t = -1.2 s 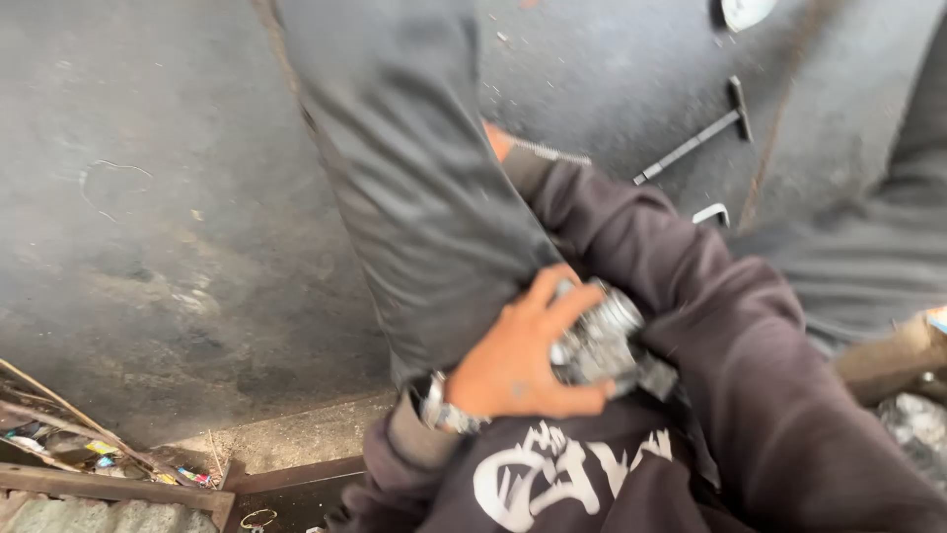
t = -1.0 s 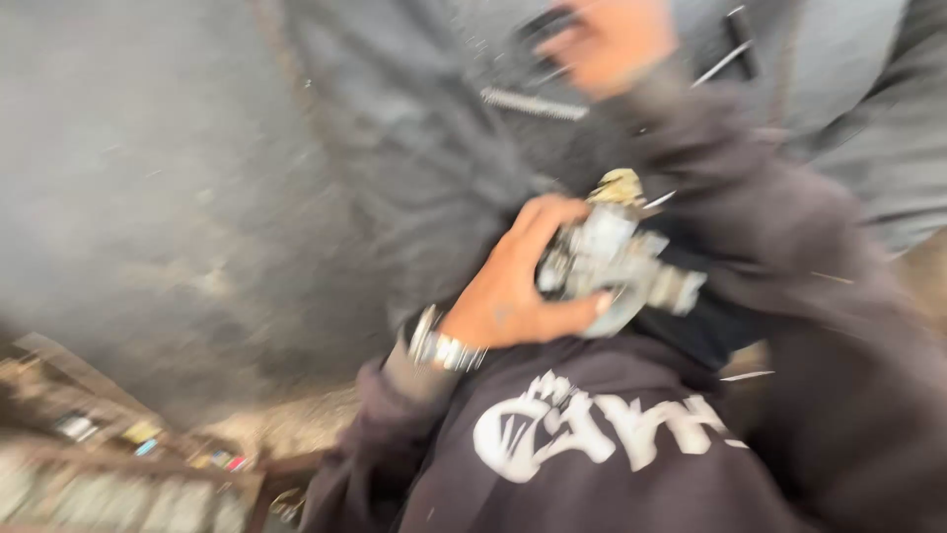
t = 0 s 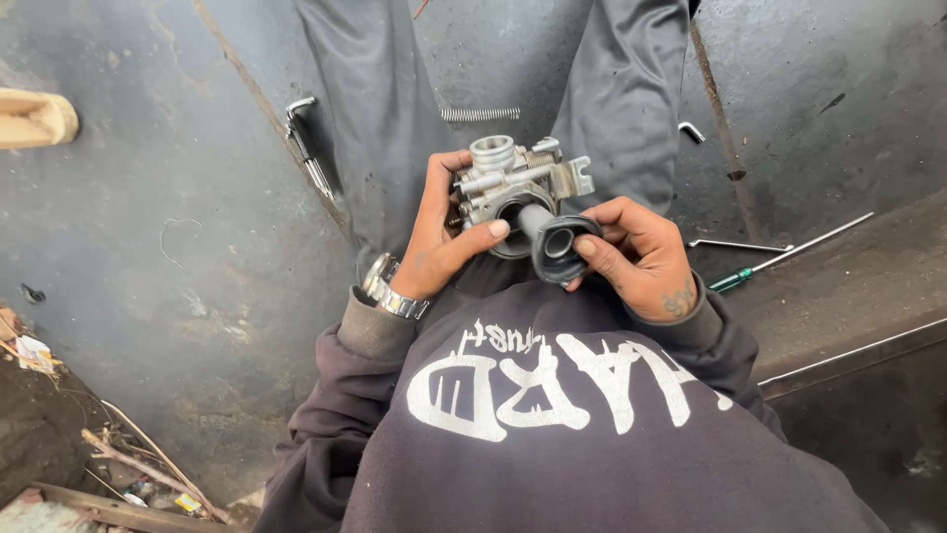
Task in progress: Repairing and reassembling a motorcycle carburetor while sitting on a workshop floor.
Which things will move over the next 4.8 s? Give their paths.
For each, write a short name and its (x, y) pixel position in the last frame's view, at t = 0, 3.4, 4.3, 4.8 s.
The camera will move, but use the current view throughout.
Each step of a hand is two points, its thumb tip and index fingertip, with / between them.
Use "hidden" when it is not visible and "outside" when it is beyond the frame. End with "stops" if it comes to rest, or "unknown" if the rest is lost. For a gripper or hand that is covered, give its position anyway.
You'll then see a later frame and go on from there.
silver metal carburetor body: (512, 188) (533, 163) (534, 166) (540, 168)
black rubber diaphragm with slide piston: (559, 246) (601, 136) stops
left hand: (500, 227)/(481, 156) (540, 226)/(520, 134) (540, 231)/(518, 137) (546, 233)/(519, 133)
right hand: (586, 243)/(576, 227) outside (575, 132)/(580, 122) (606, 149)/(606, 132)

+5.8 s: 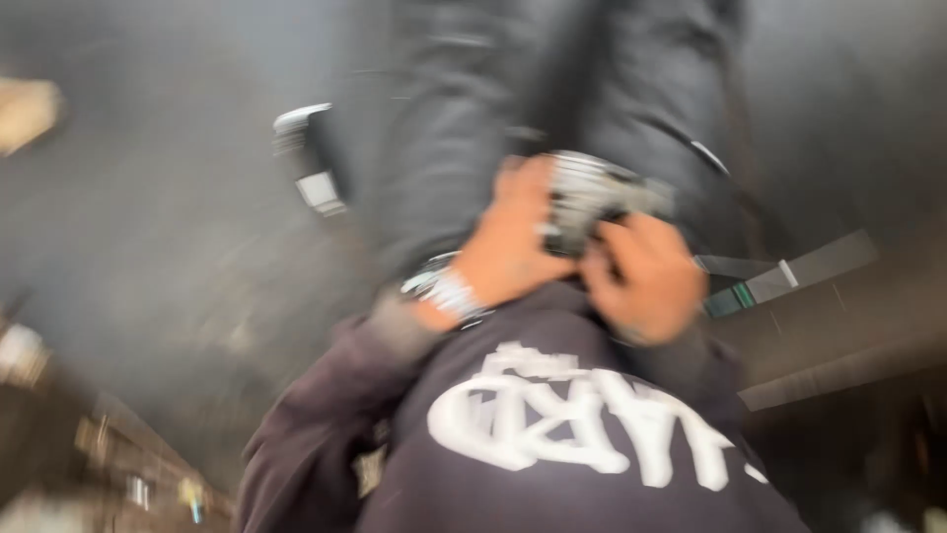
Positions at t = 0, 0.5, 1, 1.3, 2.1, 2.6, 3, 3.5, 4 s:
silver metal carburetor body: (589, 200) (623, 217) (648, 210) (643, 213) (623, 191) (619, 206) (627, 202) (616, 206) (627, 203)
black rubber diaphragm with slide piston: (604, 234) (636, 249) (638, 243) (629, 244) (606, 226) (614, 241) (619, 239) (611, 240) (619, 239)
left hand: (586, 257)/(558, 165) (601, 284)/(586, 179) (605, 268)/(614, 221) (610, 264)/(599, 218) (571, 244)/(566, 228) (597, 251)/(595, 230) (601, 242)/(598, 223) stops
right hand: (597, 247)/(606, 227) (626, 260)/(635, 250) (624, 253)/(637, 257) (617, 263)/(629, 251) (601, 272)/(608, 253) (585, 258)/(605, 266) (603, 265)/(611, 251) (616, 277)/(620, 261) (596, 255)/(615, 266)

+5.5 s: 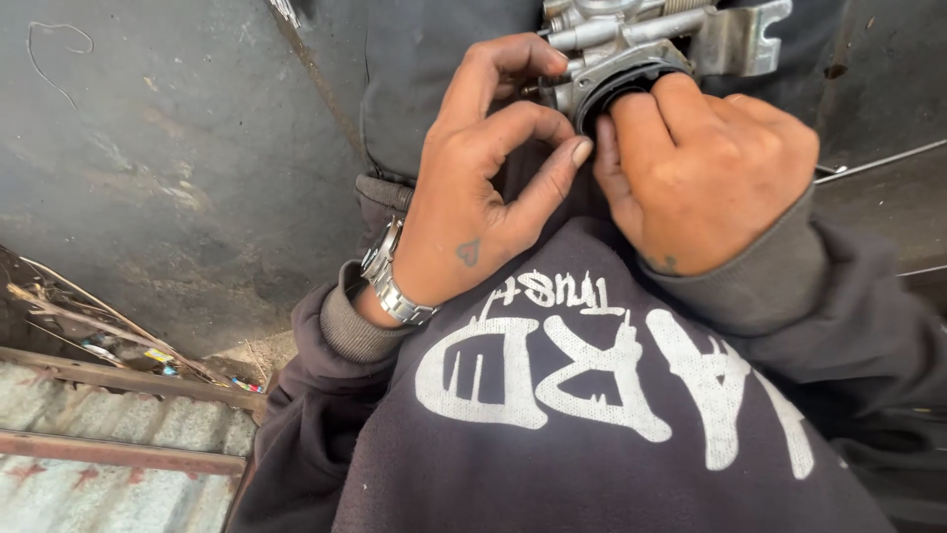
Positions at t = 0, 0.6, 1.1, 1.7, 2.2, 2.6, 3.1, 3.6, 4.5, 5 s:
silver metal carburetor body: (629, 44) (668, 46) (653, 40) (665, 35) (645, 37) (640, 44) (635, 51) (629, 56) (651, 52) (652, 54)
black rubber diaphragm with slide piston: (624, 92) (641, 108) (635, 118) (640, 113) (633, 117) (634, 120) (634, 121) (627, 122) (634, 124) (632, 129)
left hand: (583, 151)/(567, 152) (561, 126)/(584, 37) (603, 140)/(593, 90) (621, 91)/(603, 73) (630, 87)/(606, 78) (625, 76)/(591, 66) (616, 89)/(600, 76) (606, 94)/(591, 82) (650, 70)/(607, 66) (649, 72)/(598, 59)
right hand: (600, 126)/(632, 131) (647, 136)/(658, 97) (669, 99)/(701, 56) (663, 95)/(706, 72) (659, 89)/(685, 67) (665, 88)/(684, 69) (663, 72)/(663, 61) (679, 81)/(678, 70) (684, 90)/(700, 57) (679, 133)/(767, 60)

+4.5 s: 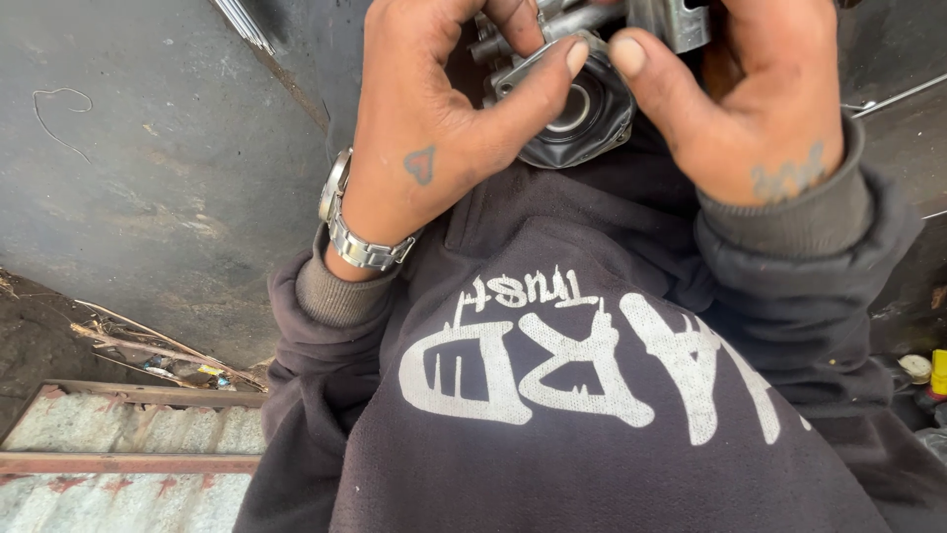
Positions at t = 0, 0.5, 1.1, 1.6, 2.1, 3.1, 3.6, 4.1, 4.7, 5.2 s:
silver metal carburetor body: (577, 27) (581, 28) (585, 35) (595, 15) (594, 13) (586, 23) (607, 12) (617, 14) stops
black rubber diaphragm with slide piston: (571, 110) (571, 115) (558, 108) (565, 99) (568, 98) (568, 121) (586, 81) (586, 83) (580, 91) (581, 95)
left hand: (573, 50)/(525, 51) (575, 51)/(514, 44) (557, 57)/(515, 45) (557, 53)/(502, 11) (535, 55)/(543, 3) (521, 95)/(561, 51) (539, 66)/(556, 28) (536, 58)/(554, 16) (534, 56)/(550, 31) (542, 73)/(569, 24)
right hand: (625, 63)/(639, 24) (631, 111)/(714, 18) (649, 70)/(656, 36) (624, 106)/(673, 40) (608, 97)/(670, 36) (595, 92)/(616, 85) (588, 75)/(623, 70) (588, 116)/(624, 81) (591, 79)/(617, 52) (592, 81)/(618, 59)

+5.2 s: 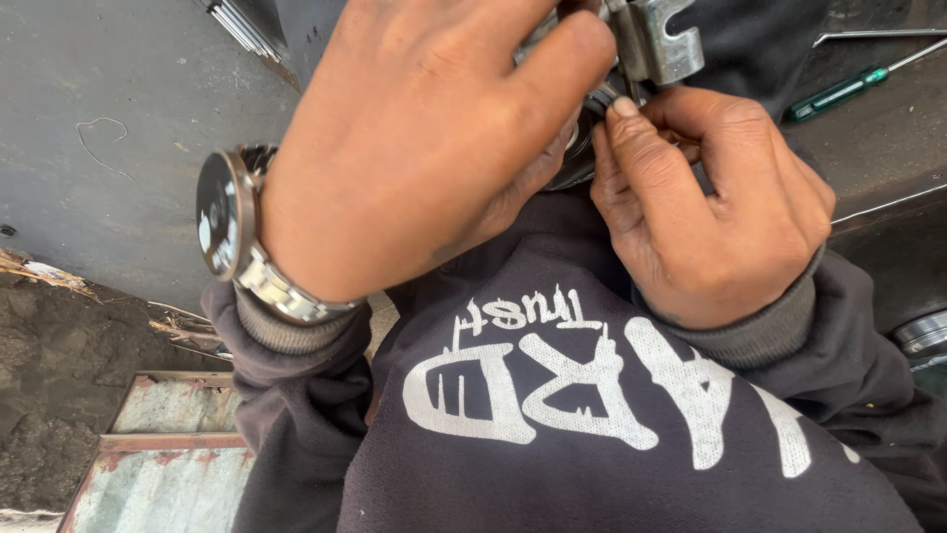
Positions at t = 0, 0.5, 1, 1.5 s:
silver metal carburetor body: (621, 52) (627, 58) (569, 59) (553, 49)
black rubber diaphragm with slide piston: (583, 142) (587, 155) (553, 142) (542, 144)
left hand: (535, 127)/(558, 77) (527, 131)/(536, 92) (518, 99)/(524, 66) (538, 84)/(506, 48)
right hand: (598, 116)/(623, 95) (625, 139)/(657, 128) (609, 131)/(612, 104) (593, 139)/(598, 103)

